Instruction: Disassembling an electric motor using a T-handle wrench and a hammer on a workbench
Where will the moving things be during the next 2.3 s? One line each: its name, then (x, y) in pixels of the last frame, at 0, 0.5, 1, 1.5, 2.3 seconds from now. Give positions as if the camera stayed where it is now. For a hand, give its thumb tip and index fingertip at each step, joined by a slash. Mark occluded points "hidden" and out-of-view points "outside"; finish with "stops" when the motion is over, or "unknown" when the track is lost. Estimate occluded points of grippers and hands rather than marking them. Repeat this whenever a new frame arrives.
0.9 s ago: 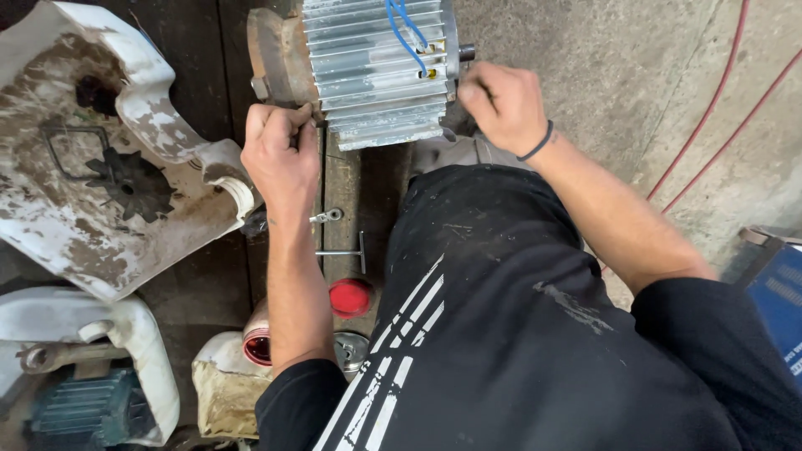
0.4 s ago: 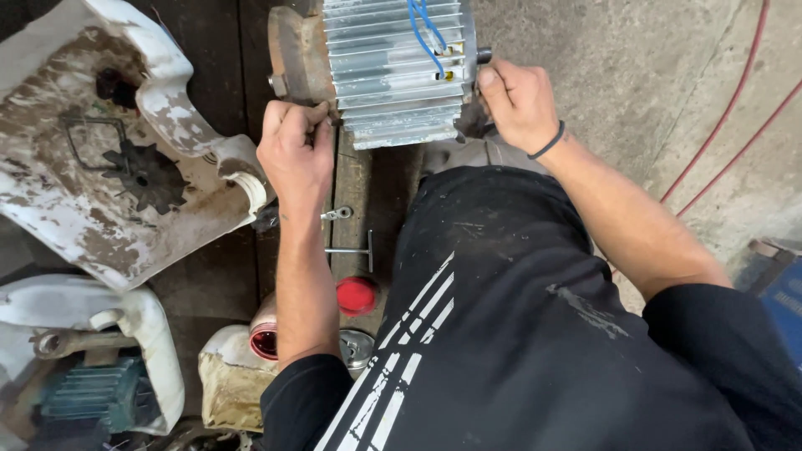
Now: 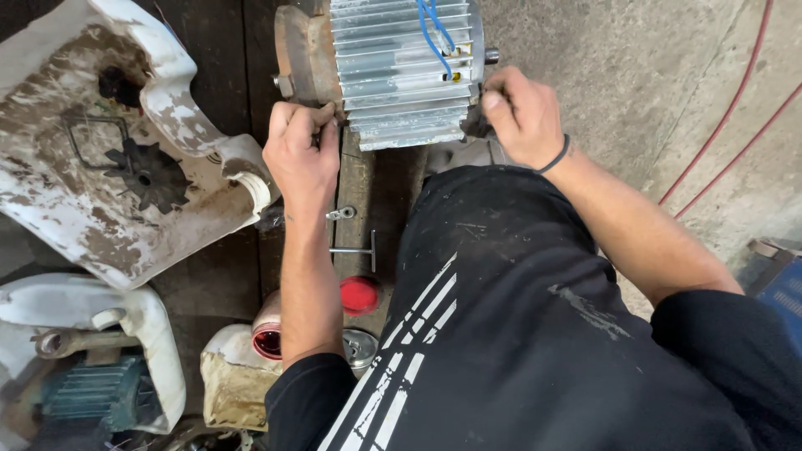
finned silver electric motor with blue wires: (388, 63) (391, 65) (392, 64) (402, 57) (417, 56)
left hand: (328, 120)/(324, 121) (334, 136)/(313, 99) (339, 158)/(333, 119) (346, 162)/(340, 126) (340, 177)/(333, 150)
right hand: (494, 91)/(489, 103) (482, 74)/(490, 122) (482, 69)/(492, 118) (488, 61)/(492, 115) (509, 54)/(504, 109)

